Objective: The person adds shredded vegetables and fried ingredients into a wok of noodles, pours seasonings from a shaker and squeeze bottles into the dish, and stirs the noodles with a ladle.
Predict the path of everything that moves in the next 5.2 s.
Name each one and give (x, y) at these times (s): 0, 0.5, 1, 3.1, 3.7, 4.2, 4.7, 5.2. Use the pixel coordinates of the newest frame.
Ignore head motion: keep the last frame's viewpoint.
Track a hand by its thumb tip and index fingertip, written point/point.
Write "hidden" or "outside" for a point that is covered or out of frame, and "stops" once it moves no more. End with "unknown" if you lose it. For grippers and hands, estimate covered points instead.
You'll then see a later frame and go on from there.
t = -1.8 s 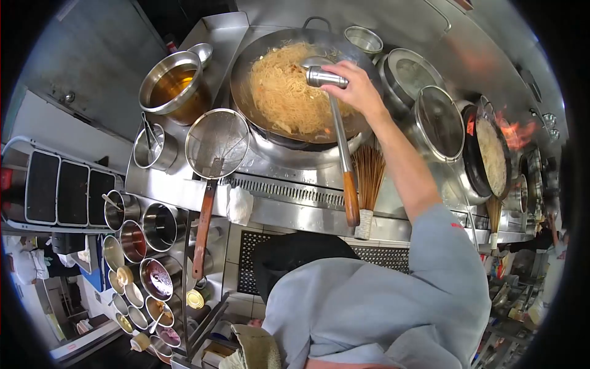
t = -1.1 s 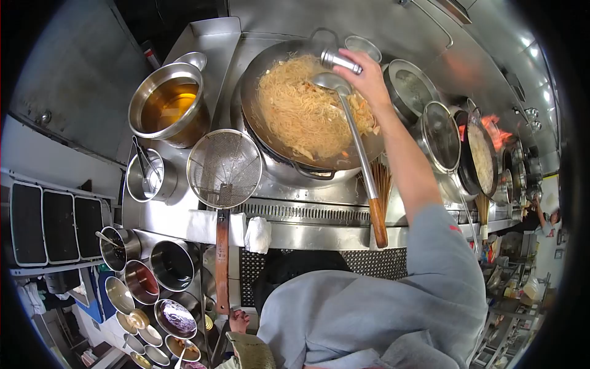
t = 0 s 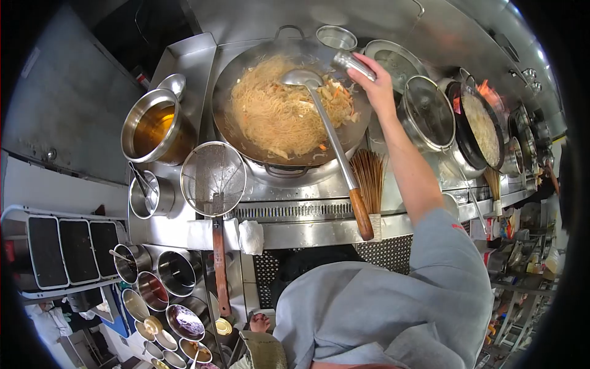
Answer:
stainless steel seasoning shaker: (355, 65) (367, 72) (487, 232) hidden hidden hidden hidden hidden
squeeze bottle of dark sauce with cream cap: (154, 325) (154, 325) (154, 325) (154, 325) (154, 325) (146, 336) (194, 355) (408, 111)
left hand: (253, 313)/(259, 316) (262, 315)/(270, 317) (278, 303)/(278, 301) (369, 302)/(364, 300) (159, 335)/(149, 342) (152, 330)/(136, 336) (227, 365)/(138, 327) (266, 262)/(262, 248)
right hand: (349, 72)/(351, 57) (364, 79)/(370, 63) (496, 248)/(485, 207) (467, 300)/(474, 289) (375, 294)/(368, 281) (299, 343)/(277, 332) (222, 359)/(175, 327) (400, 151)/(409, 88)

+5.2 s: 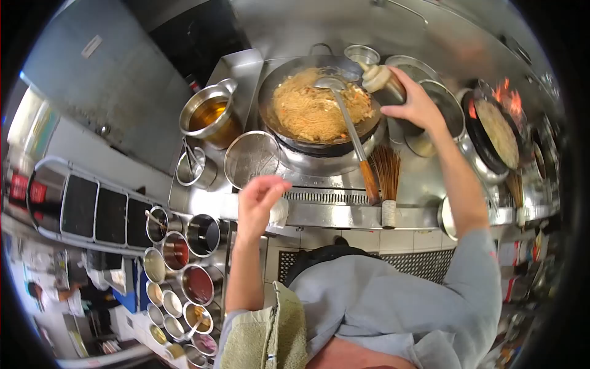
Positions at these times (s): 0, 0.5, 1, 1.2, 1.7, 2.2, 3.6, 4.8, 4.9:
squeeze bottle of dark sauce with cream cap: (387, 83) (346, 87) (367, 88) (373, 87) (407, 92) (362, 70) (165, 287) stops
long steel ladle with wooden handle: (353, 135) (353, 135) (353, 135) (353, 135) (353, 135) (353, 135) (353, 135) (388, 128) (381, 116)
left hand: (280, 188)/(279, 179) (269, 225)/(271, 222) (276, 220)/(278, 217) (287, 218)/(289, 215) (303, 224)/(304, 220) (302, 237)/(302, 234) (206, 330)/(206, 325) (284, 214)/(273, 205) (279, 213)/(274, 203)
right hand: (385, 112)/(387, 68) (363, 100)/(344, 78) (379, 93)/(361, 73) (388, 92)/(367, 71) (422, 96)/(402, 76) (375, 76)/(358, 61) (168, 296)/(157, 281) (390, 150)/(391, 138) (387, 143)/(387, 130)

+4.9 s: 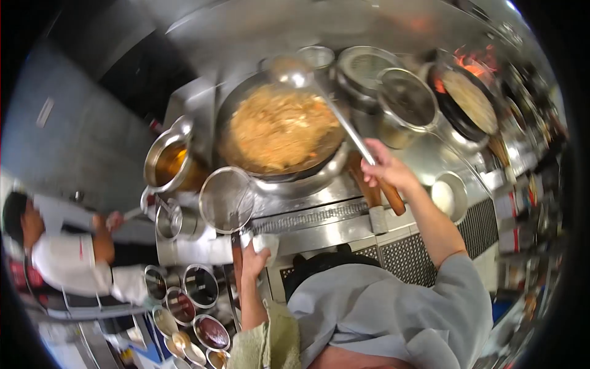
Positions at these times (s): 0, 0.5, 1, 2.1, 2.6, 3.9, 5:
long steel ladle with wooden handle: (348, 129) (295, 122) (340, 129) (346, 214) (347, 218) (301, 125) (346, 209)
folded white cloth: (265, 246) (278, 198) (272, 184) (283, 206) (279, 192) (275, 220) (289, 193)
large black wok of noodles: (281, 125) (281, 125) (280, 125) (278, 138) (275, 136) (265, 130) (277, 136)
left hand: (267, 251)/(260, 240) (255, 185)/(275, 182) (261, 169)/(274, 172) (277, 196)/(283, 194) (275, 182)/(281, 181) (257, 205)/(273, 200) (284, 180)/(289, 176)
right hand: (360, 159)/(358, 142) (312, 138)/(305, 123) (400, 165)/(371, 132) (368, 243)/(357, 209) (377, 260)/(370, 222) (310, 145)/(304, 123) (379, 243)/(367, 208)

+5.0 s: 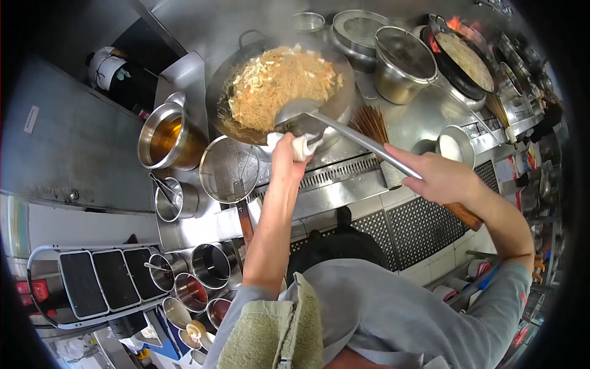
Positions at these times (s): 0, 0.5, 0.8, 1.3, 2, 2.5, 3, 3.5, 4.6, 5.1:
long steel ladle with wooden handle: (371, 146) (355, 154) (349, 140) (349, 137) (317, 92) (304, 89) (387, 64) (365, 93) (329, 86) (334, 113)
folded white cloth: (299, 147) (294, 151) (306, 185) (287, 165) (290, 192) (298, 199) (278, 188) (287, 140) (288, 197) (295, 205)
large black wok of noodles: (280, 90) (281, 93) (285, 104) (278, 84) stops
left hand: (292, 133)/(297, 129) (286, 141)/(293, 138) (293, 165)/(302, 162) (270, 147)/(287, 149) (277, 182)/(285, 175) (284, 187)/(294, 179) (267, 175)/(274, 164) (269, 127)/(287, 126) (271, 181)/(288, 181) (280, 190)/(294, 187)
right hand: (409, 182)/(390, 145) (383, 186)/(369, 150) (376, 181)/(364, 143) (362, 178)/(364, 147) (366, 97)/(340, 85) (348, 103)/(326, 84) (449, 95)/(420, 67) (404, 118)/(387, 93) (346, 115)/(340, 94) (342, 136)/(338, 118)

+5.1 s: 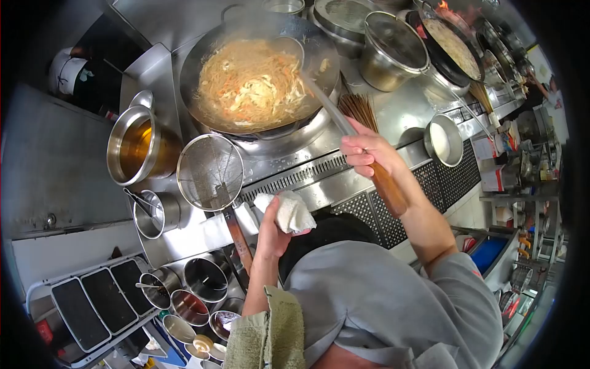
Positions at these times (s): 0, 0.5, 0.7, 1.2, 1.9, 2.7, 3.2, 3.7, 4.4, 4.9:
long steel ladle with wooden handle: (335, 113) (355, 109) (348, 136) (349, 124) (352, 143) (364, 148) (348, 131) (374, 135) (313, 62) (324, 80)
folded white cloth: (291, 212) (287, 221) (287, 221) (271, 145) (286, 146) (286, 161) (299, 165) (276, 138) (271, 211) (271, 206)
left hand: (274, 199)/(287, 192) (272, 207)/(285, 201) (272, 206)/(280, 198) (247, 133)/(270, 130) (277, 139)/(284, 134) (275, 153)/(285, 148) (288, 157)/(295, 151) (269, 127)/(275, 123) (280, 206)/(262, 206) (280, 207)/(250, 199)
right hand: (347, 141)/(336, 116) (390, 175)/(378, 121) (390, 179)/(371, 133) (402, 169)/(382, 127) (386, 180)/(366, 140) (404, 191)/(387, 150) (386, 167)/(366, 130) (422, 190)/(405, 145) (324, 91)/(320, 66) (390, 95)/(360, 76)

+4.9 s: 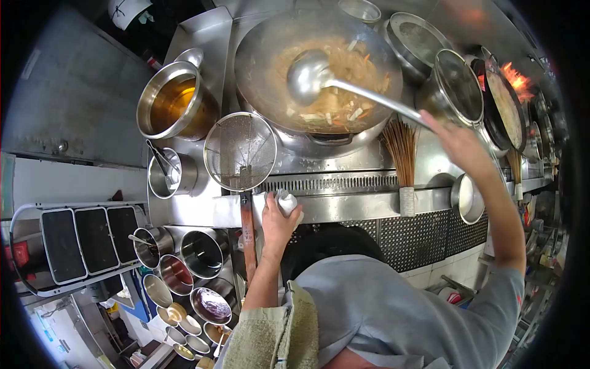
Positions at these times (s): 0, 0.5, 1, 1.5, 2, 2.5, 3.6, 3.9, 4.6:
long steel ladle with wooden handle: (387, 102) (469, 142) (458, 115) (423, 113) (404, 119) (387, 108) (389, 118) (443, 128) (442, 151)
left hand: (300, 209)/(273, 192) (301, 213)/(270, 191) (303, 215)/(269, 194) (301, 215)/(267, 194) (304, 218)/(270, 195) (302, 219)/(268, 194) (304, 220)/(269, 197) stops
right hand: (443, 141)/(423, 113) (503, 196)/(494, 155) (491, 153)/(475, 122) (439, 157)/(440, 122) (405, 159)/(407, 124) (399, 144)/(395, 104) (450, 163)/(427, 137) (482, 190)/(470, 156) (450, 196)/(451, 151)

